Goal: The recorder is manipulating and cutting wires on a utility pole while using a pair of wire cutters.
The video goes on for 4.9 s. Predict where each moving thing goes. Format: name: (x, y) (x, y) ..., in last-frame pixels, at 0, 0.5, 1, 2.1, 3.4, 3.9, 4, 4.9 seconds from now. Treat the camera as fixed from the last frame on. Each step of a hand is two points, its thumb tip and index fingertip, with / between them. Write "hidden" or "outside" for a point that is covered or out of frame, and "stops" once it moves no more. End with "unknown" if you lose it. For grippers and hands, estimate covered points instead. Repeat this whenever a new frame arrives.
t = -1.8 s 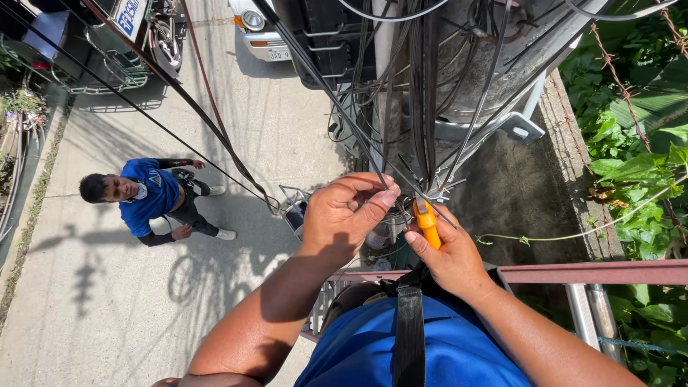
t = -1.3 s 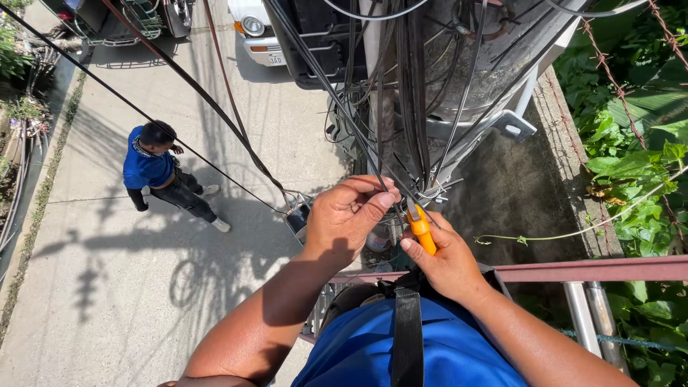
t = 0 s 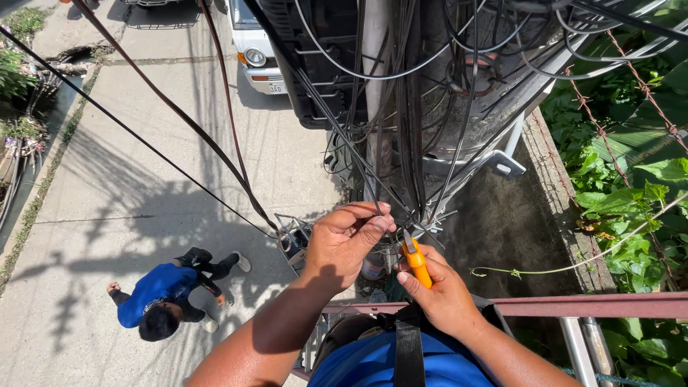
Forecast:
orange-handled wire cutters: (415, 259) (424, 259) (427, 254) (488, 267) (442, 245) (448, 252) stops
thin black cable: (371, 193) (367, 191) (392, 213) (345, 173) (371, 211) (380, 215) (381, 214) (395, 215)
left hand: (383, 226)/(386, 218) (376, 218)/(380, 205) (406, 242)/(412, 233) (354, 191)/(355, 167) (381, 229)/(381, 208) (384, 236)/(389, 212) (388, 239)/(390, 212) (409, 256)/(411, 222)
right hand: (400, 277)/(399, 268) (407, 277)/(404, 261) (405, 273)/(408, 259) (475, 283)/(479, 268) (414, 269)/(416, 251) (419, 274)/(421, 260) (420, 274)/(421, 261) (424, 269)/(419, 242)

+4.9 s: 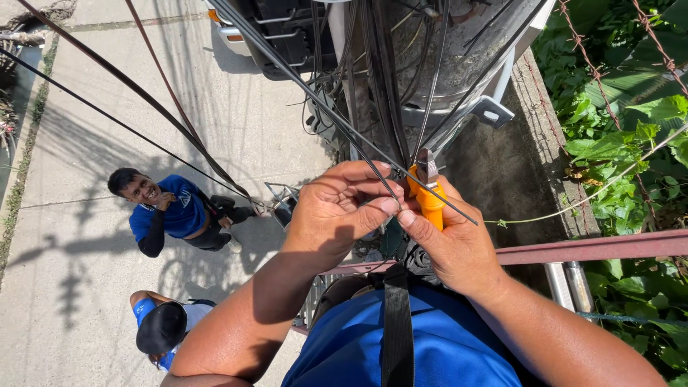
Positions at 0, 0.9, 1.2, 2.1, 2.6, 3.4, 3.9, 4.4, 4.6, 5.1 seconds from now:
orange-handled wire cutters: (428, 193) (431, 198) (415, 194) (394, 194) (380, 199) (374, 203) (378, 203) (379, 195) (397, 200) (566, 196)
thin black cable: (370, 163) (361, 160) (354, 159) (350, 162) (312, 167) (294, 169) (302, 169) (331, 172) (286, 157) (326, 130)
left hand: (386, 205)/(387, 170) (380, 196)/(382, 177) (372, 182)/(371, 166) (366, 193)/(368, 165) (325, 180)/(317, 156) (305, 181)/(294, 148) (314, 183)/(303, 150) (340, 197)/(338, 168) (302, 169)/(288, 140) (332, 130)/(320, 115)
right hand: (402, 217)/(397, 190) (403, 219)/(405, 203) (388, 214)/(390, 198) (373, 218)/(374, 197) (366, 224)/(366, 213) (360, 228)/(359, 218) (366, 228)/(362, 218) (363, 226)/(364, 215) (391, 224)/(391, 216) (543, 215)/(546, 199)

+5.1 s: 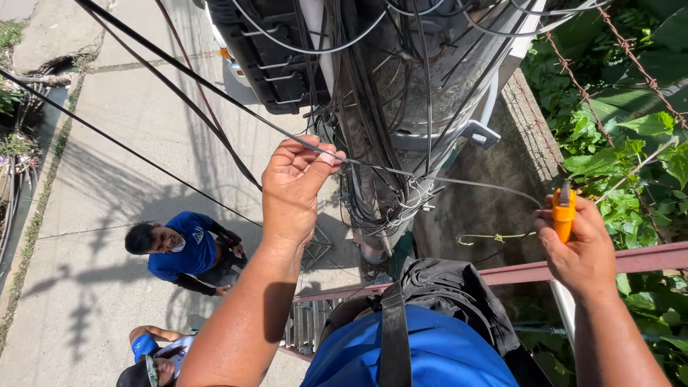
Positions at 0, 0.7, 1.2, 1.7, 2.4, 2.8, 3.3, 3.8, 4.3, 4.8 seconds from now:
orange-handled wire cutters: (563, 210) (469, 115) (436, 104) (459, 93) (491, 106) (450, 123) (488, 122) (491, 73) (475, 58) (482, 66)
thin black cable: (325, 153) (393, 105) (370, 103) (360, 104) (382, 38) (391, 37) (398, 31) (385, 41) (357, 51) (353, 39)
left hand: (328, 154)/(317, 141) (407, 118)/(402, 106) (402, 139)/(400, 104) (375, 114)/(380, 110) (412, 45)/(408, 43) (429, 52)/(425, 40) (430, 51)/(426, 36) (427, 52)/(420, 41) (406, 39)/(397, 25) (392, 29)/(386, 37)
right hand: (541, 229)/(543, 213) (430, 151)/(455, 113) (410, 135)/(417, 114) (431, 128)/(435, 119) (461, 138)/(455, 123) (439, 151)/(442, 137) (474, 144)/(503, 119) (426, 89)/(437, 71) (417, 75)/(422, 72) (419, 84)/(426, 82)

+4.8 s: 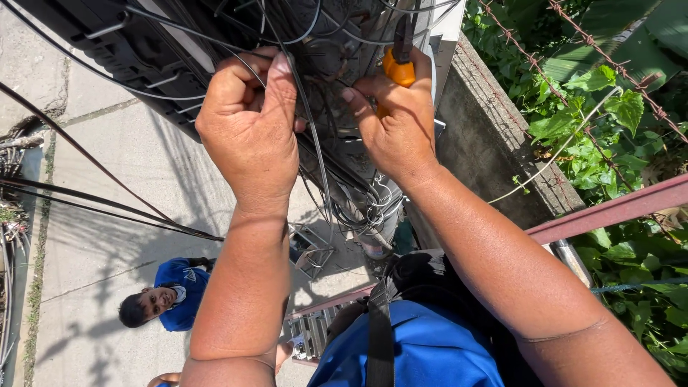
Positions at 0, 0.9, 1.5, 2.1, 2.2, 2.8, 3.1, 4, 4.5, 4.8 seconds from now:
orange-handled wire cutters: (399, 67) (354, 78) (358, 32) (381, 31) (380, 25) (426, 72) (396, 65) (371, 43) (378, 51) (356, 65)
thin black cable: (257, 75) (274, 82) (278, 76) (275, 66) (279, 65) (274, 74) (267, 78) (263, 84) (271, 89) (269, 91)
left hand: (285, 60)/(283, 69) (309, 79)/(299, 69) (322, 88)/(299, 56) (325, 79)/(308, 60) (326, 78)/(312, 63) (311, 74)/(298, 59) (293, 78)/(292, 71) (299, 90)/(295, 80) (302, 96)/(301, 88) (296, 94)/(292, 87)
right hand: (343, 99)/(349, 94) (327, 110)/(321, 107) (330, 83)/(316, 75) (315, 102)/(321, 55) (316, 96)/(322, 60) (376, 103)/(379, 91) (346, 97)/(347, 95) (318, 86)/(325, 84) (317, 84)/(323, 69) (314, 94)/(308, 73)

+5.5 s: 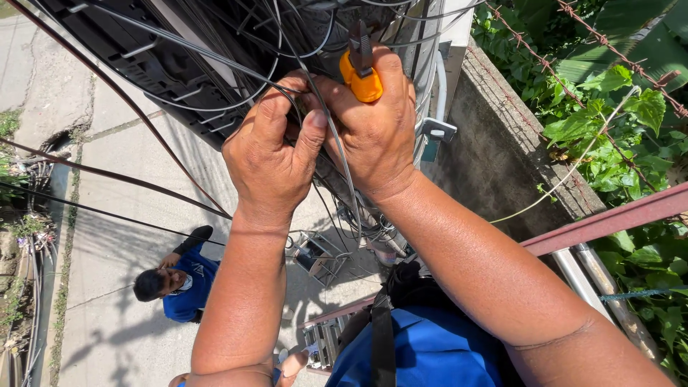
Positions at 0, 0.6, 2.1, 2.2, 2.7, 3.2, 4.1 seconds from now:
orange-handled wire cutters: (361, 74) (365, 71) (357, 86) (358, 89) (354, 77) (348, 64) (365, 64)
thin black cable: (288, 95) (281, 92) (275, 95) (275, 99) (268, 100) (264, 105) (261, 100)
left hand: (327, 109)/(300, 83) (314, 127)/(287, 88) (288, 122)/(268, 72) (285, 120)/(274, 75) (299, 95)/(292, 90) (295, 97)/(296, 109) (288, 87)/(285, 102)
right hand: (312, 104)/(317, 79) (310, 99)/(319, 84) (311, 118)/(317, 88) (314, 120)/(318, 89) (306, 125)/(316, 93) (328, 106)/(315, 91) (314, 117)/(341, 102)

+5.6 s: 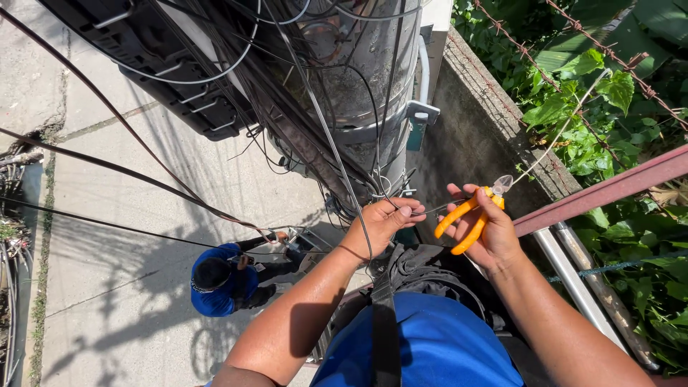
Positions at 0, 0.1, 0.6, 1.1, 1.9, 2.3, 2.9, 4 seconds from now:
orange-handled wire cutters: (476, 211) (488, 205) (573, 196) (485, 232) (648, 211) (506, 214) (678, 137) (420, 242)
thin black cable: (425, 212) (426, 216) (466, 214) (434, 235) (408, 233) (430, 229) (371, 226) (377, 156)
left hand: (406, 210)/(419, 204) (402, 218)/(415, 215) (302, 205)/(298, 183) (428, 248)/(434, 226) (358, 249)/(354, 242) (421, 266)/(415, 221) (335, 249)/(332, 253) (369, 154)/(399, 136)
right hand: (481, 191)/(465, 189) (496, 184)/(482, 184) (574, 183)/(563, 174) (455, 248)/(450, 227) (647, 209)/(635, 196) (468, 231)/(464, 211) (652, 132)/(643, 120) (410, 273)/(402, 251)

